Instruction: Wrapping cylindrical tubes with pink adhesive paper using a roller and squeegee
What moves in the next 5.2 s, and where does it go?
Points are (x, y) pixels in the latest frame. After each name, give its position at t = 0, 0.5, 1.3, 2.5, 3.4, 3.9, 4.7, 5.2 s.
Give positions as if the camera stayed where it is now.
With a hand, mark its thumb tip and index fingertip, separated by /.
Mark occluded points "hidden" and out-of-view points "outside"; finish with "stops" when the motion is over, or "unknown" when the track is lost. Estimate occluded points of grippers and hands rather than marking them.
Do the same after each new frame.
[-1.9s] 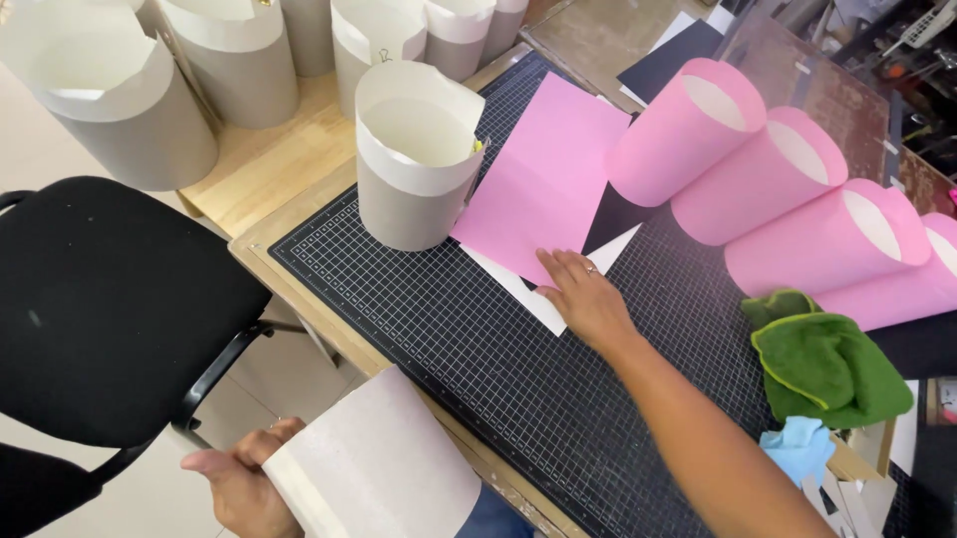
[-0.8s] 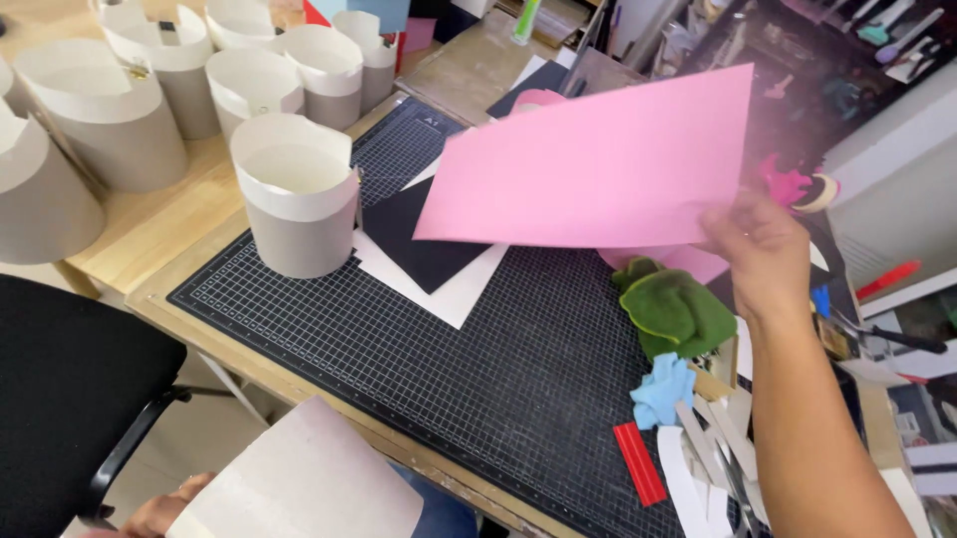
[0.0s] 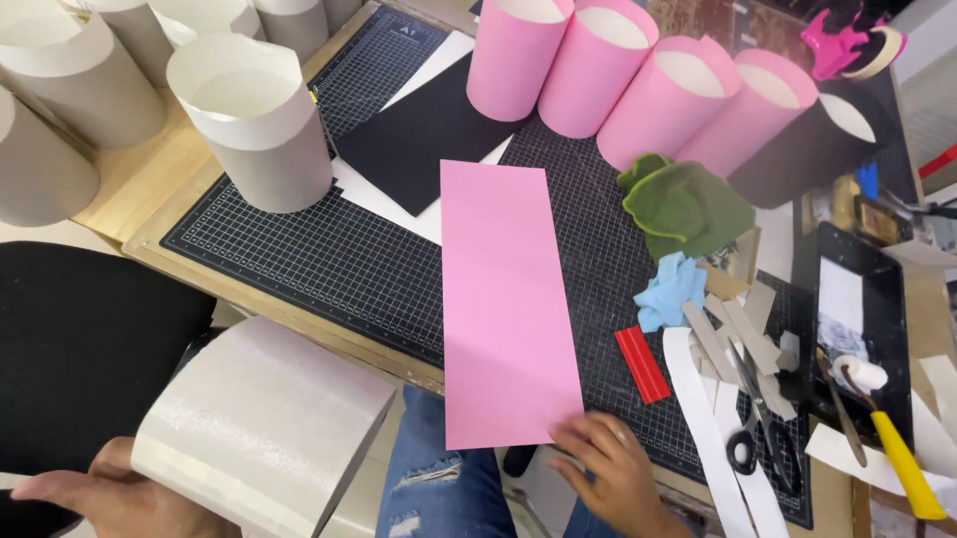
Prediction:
pink paper sheet: (505, 306) (508, 311) (485, 296) (599, 272) (585, 281) stops
grey cardboard tube: (266, 430) (254, 441) (270, 468) (576, 403) (570, 412) stops
left hand: (94, 467)/(22, 493) (53, 482)/(159, 473) (162, 440)/(168, 476) (505, 388)/(502, 370) (508, 334)/(503, 354) (503, 333)/(500, 352) (495, 334)/(492, 352) (493, 334)/(490, 352)
right hand: (558, 452)/(554, 431) (570, 450)/(536, 464) (532, 427)/(524, 415) (671, 351)/(673, 333) (655, 364)/(648, 343) (649, 348)/(655, 364) (643, 348)/(651, 371) (641, 352)/(650, 374)

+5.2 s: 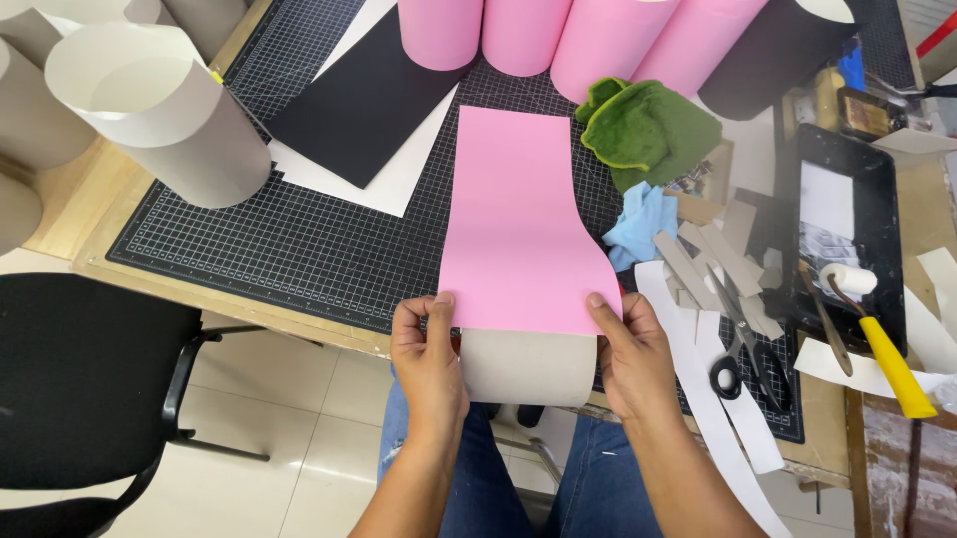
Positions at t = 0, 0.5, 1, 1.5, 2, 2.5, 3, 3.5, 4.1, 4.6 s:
left hand: (442, 298)/(441, 316) (443, 298)/(440, 317) (443, 295)/(440, 315) (443, 295)/(441, 315) (443, 300)/(442, 319) (443, 300)/(443, 320) (459, 301)/(447, 320) (456, 306)/(443, 325) (455, 307)/(442, 331) (459, 309)/(443, 335)
right hand: (591, 294)/(603, 315) (592, 292)/(603, 315) (594, 294)/(604, 314) (594, 298)/(604, 317) (593, 302)/(607, 320) (593, 305)/(606, 321) (591, 306)/(604, 321) (592, 307)/(605, 322) (589, 320)/(622, 290) (585, 325)/(554, 335)

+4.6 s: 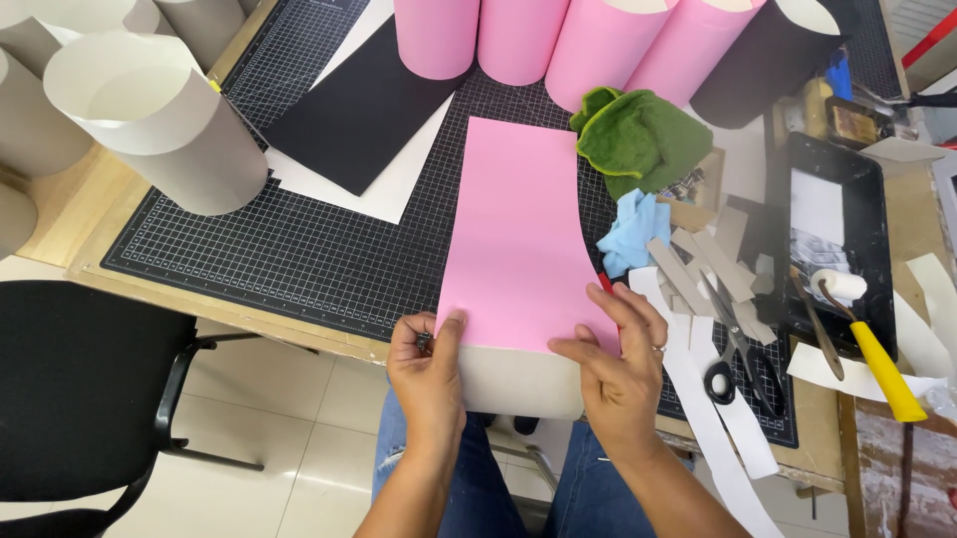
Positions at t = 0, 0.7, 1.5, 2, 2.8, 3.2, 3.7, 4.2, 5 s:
pink paper sheet: (522, 239) (518, 246) (519, 250) (521, 253) (516, 255) (523, 251) (531, 262) (548, 267) (540, 265)
grey cardboard tube: (522, 378) (518, 388) (522, 393) (529, 392) (527, 393) (528, 389) (539, 399) stops
left hand: (456, 314)/(440, 341) (491, 330)/(447, 306) (503, 350)/(498, 348) (502, 352)/(495, 347) (502, 346)/(499, 341) (503, 342)/(498, 335) (515, 356)/(501, 351) (466, 340)/(484, 355) (460, 341)/(472, 370)
right hand: (580, 330)/(549, 339) (580, 339)/(542, 354) (580, 344)/(546, 358) (615, 349)/(620, 337) (568, 357)/(593, 333) (572, 357)/(595, 334) (591, 279)/(598, 290) (610, 283)/(627, 309) (603, 277)/(616, 299)

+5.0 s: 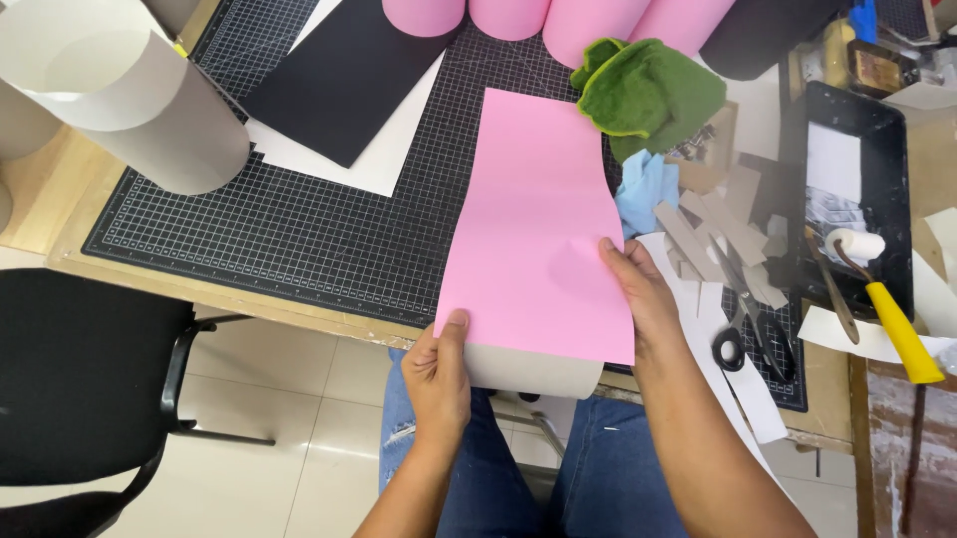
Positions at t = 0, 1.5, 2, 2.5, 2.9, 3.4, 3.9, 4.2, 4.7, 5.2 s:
pink paper sheet: (538, 233) (532, 225) (535, 228) (534, 229) (534, 230) (534, 230) (528, 235) (528, 237) (481, 235) (479, 226)
grey cardboard tube: (535, 369) (540, 363) (536, 366) (544, 370) (544, 371) (539, 370) (548, 375) (548, 376) (531, 353) (535, 335)
light blue cloth: (648, 193) (648, 193) (648, 193) (648, 193) (648, 193) (648, 193) (648, 193) (648, 193) (639, 187) (751, 150)
left hand: (456, 316)/(470, 346) (461, 311)/(457, 357) (458, 309)/(457, 350) (509, 325)/(509, 317) (512, 335)/(509, 338) (484, 329)/(470, 345) (526, 351)/(503, 309) (523, 348)/(501, 305) (497, 336)/(464, 302) (505, 319)/(472, 284)
right hand: (605, 244)/(619, 267) (617, 332)/(624, 359) (613, 337)/(627, 362) (612, 340)/(623, 364) (615, 341)/(626, 368) (614, 340)/(628, 370) (609, 345)/(617, 358) (653, 318)/(640, 326) (634, 181)/(653, 182) (752, 147)/(752, 139)

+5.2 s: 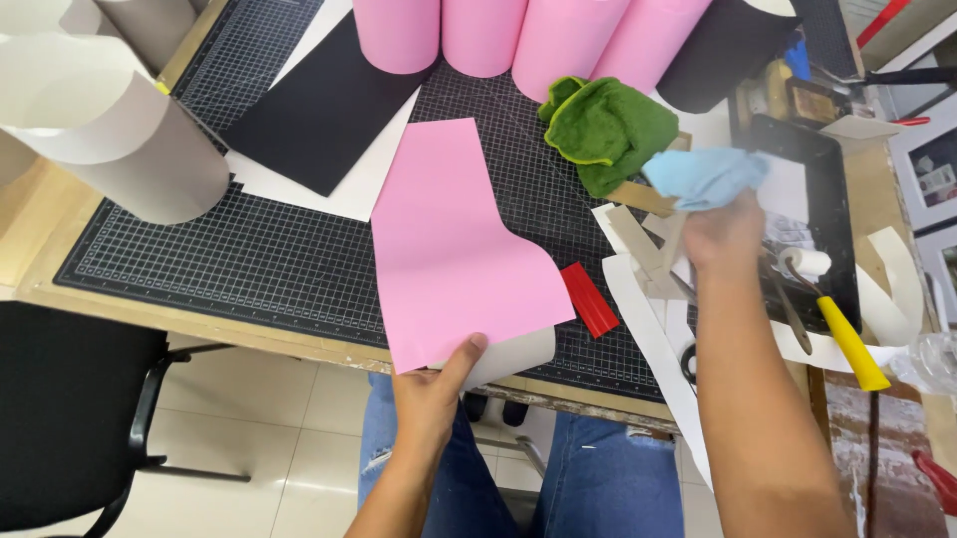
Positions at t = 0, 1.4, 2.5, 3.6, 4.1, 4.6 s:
pink paper sheet: (453, 251) (462, 237) (483, 236) (483, 251) (470, 256) (489, 242)
grey cardboard tube: (508, 354) (497, 351) (567, 322) (547, 343) (524, 373) (597, 325)
light blue cloth: (703, 178) (500, 298) (506, 386) (662, 305) (560, 307) (508, 301)
left hand: (479, 339)/(447, 306) (536, 363)/(533, 336) (530, 361)/(548, 345) (548, 374)/(554, 354) (553, 380)/(562, 356) (541, 386)/(549, 359)
right hand: (705, 175)/(706, 168) (495, 300)/(508, 294) (519, 370)/(502, 332) (688, 280)/(686, 278) (574, 303)/(581, 251) (509, 354)/(495, 306)

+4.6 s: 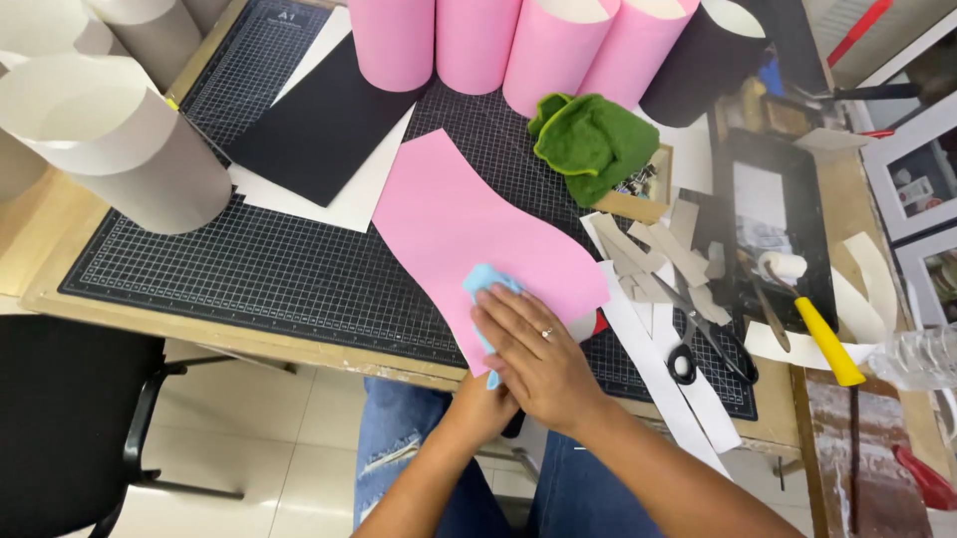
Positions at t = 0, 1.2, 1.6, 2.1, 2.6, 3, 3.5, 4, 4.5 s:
pink paper sheet: (476, 247) (522, 275) (509, 277) (533, 297) (528, 301) (503, 280) (487, 268) (468, 264) (474, 250)
grey cardboard tube: (580, 326) (515, 335) (516, 347) (519, 345) (511, 353) (487, 337) hidden hidden hidden
light blue cloth: (492, 299) (580, 293) (546, 320) (569, 302) (555, 321) (528, 319) (562, 289) (538, 296) (501, 319)
left hand: (528, 386)/(535, 360) (535, 397)/(540, 396) (541, 404)/(536, 405) (539, 400)/(531, 407) (538, 408)/(538, 409) (524, 408)/(520, 406) (519, 382)/(518, 380) (522, 373)/(514, 378) (511, 372)/(493, 385)
right hand: (495, 350)/(481, 305) (576, 278)/(554, 266) (547, 292)/(523, 287) (555, 281)/(536, 281) (539, 291)/(534, 290) (531, 313)/(513, 291) (557, 306)/(548, 270) (540, 309)/(531, 273) (501, 350)/(495, 304)

